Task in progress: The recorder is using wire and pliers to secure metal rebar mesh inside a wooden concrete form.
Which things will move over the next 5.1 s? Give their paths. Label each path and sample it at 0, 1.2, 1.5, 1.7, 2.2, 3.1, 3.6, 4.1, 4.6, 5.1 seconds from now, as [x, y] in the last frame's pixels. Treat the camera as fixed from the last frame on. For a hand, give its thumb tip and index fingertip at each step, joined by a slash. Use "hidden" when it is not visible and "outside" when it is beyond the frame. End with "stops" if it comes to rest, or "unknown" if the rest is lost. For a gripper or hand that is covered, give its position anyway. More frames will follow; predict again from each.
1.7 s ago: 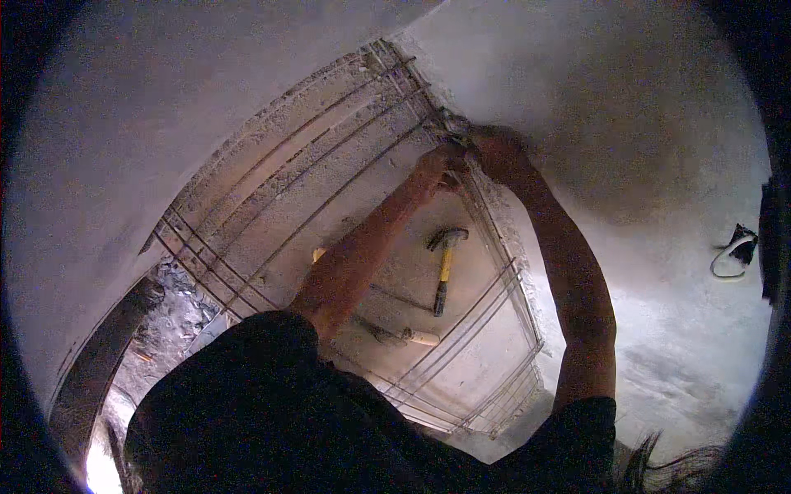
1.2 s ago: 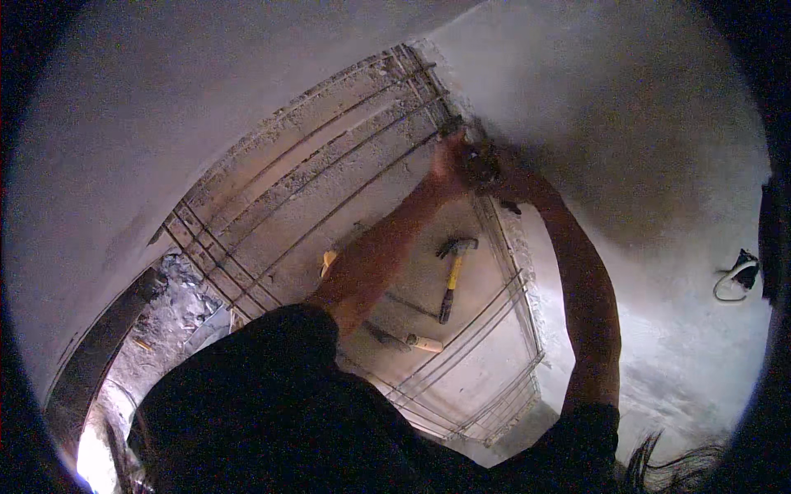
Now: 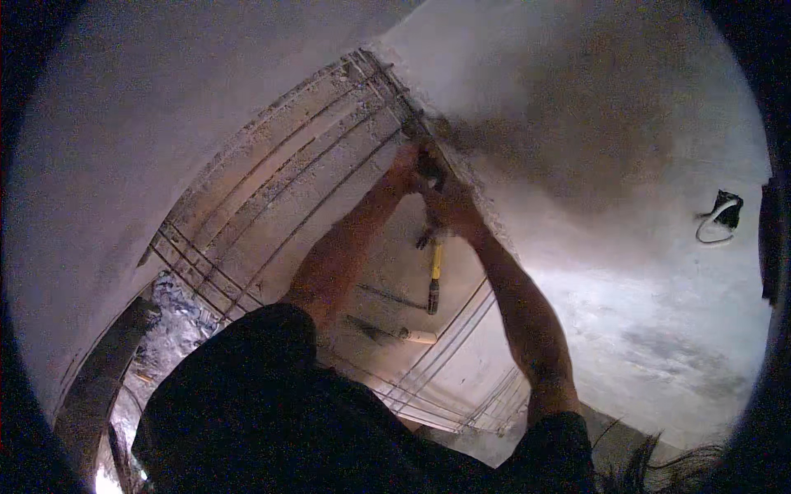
long metal pincer pliers: [433, 179] [463, 156] [445, 168] [454, 174] [464, 160] [466, 181] [458, 172] [439, 263] [413, 333] [402, 358]
left hand: [427, 139]/[434, 148] [439, 123]/[451, 127] [416, 130]/[430, 133] [419, 133]/[433, 138] [443, 122]/[459, 127] [440, 139]/[451, 145] [444, 133]/[455, 137] [440, 212]/[453, 233] [429, 322]/[413, 324] [417, 349]/[413, 342]
right hand: [425, 175]/[425, 173] [463, 174]/[470, 158] [449, 171]/[445, 161] [457, 177]/[456, 165] [467, 173]/[472, 158] [469, 171]/[458, 180] [458, 175]/[466, 168] [448, 285]/[428, 295] [400, 358]/[383, 341] [399, 378]/[376, 362]

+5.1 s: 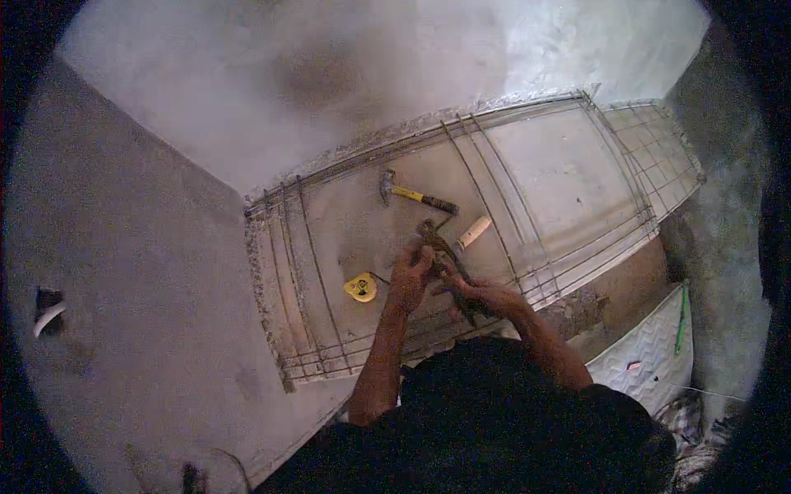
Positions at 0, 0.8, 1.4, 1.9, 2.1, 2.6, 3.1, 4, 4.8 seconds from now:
long metal pincer pliers: [447, 264] [464, 272] [483, 255] [483, 252] [478, 258] [483, 258] [487, 258] [488, 261] [483, 263]
thin tie wire: hidden [439, 277] [456, 263] [465, 257] [460, 263] [455, 258] [466, 250] [463, 252] hidden
left hand: [431, 248]/[435, 248] [441, 263]/[434, 266] [466, 250]/[457, 249] [469, 251]/[466, 251] [465, 259]/[457, 257] [462, 256]/[453, 256] [471, 252]/[462, 249] [469, 251]/[464, 254] [461, 254]/[460, 258]
right hand: [459, 278]/[446, 288] [476, 277]/[456, 278] [501, 264]/[479, 270] [508, 262]/[481, 270] [501, 269]/[479, 270] [503, 268]/[484, 266] [509, 268]/[492, 267] stops

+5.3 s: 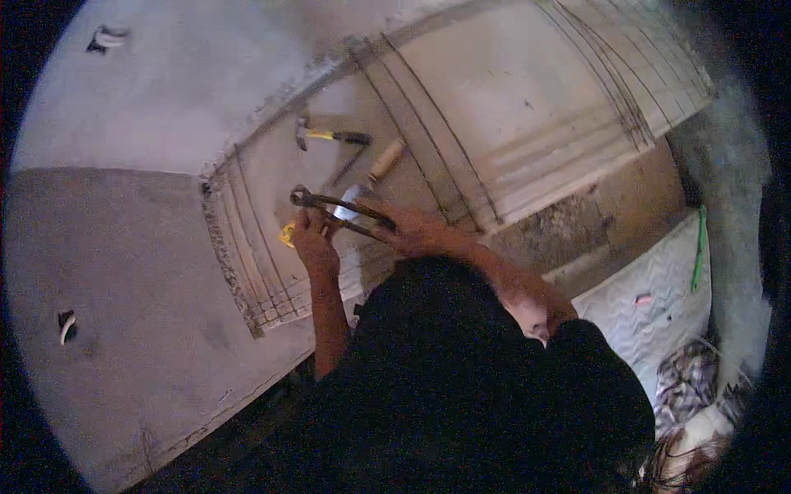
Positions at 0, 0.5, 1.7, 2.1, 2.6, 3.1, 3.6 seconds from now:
long metal pincer pliers: [340, 212] [340, 210] [360, 206] [362, 208] [361, 203] [363, 202] [371, 205]
left hand: [314, 209]/[318, 205] [318, 205]/[327, 207] [334, 204]/[336, 205] [331, 203]/[335, 206] [332, 200]/[334, 200] [333, 199]/[329, 194] [330, 195]/[337, 193]
right hand: [373, 235]/[361, 207] [377, 222]/[366, 209] [388, 218]/[385, 214] [393, 218]/[385, 209] [384, 212]/[382, 205] [374, 203]/[381, 200] [388, 191]/[387, 203]

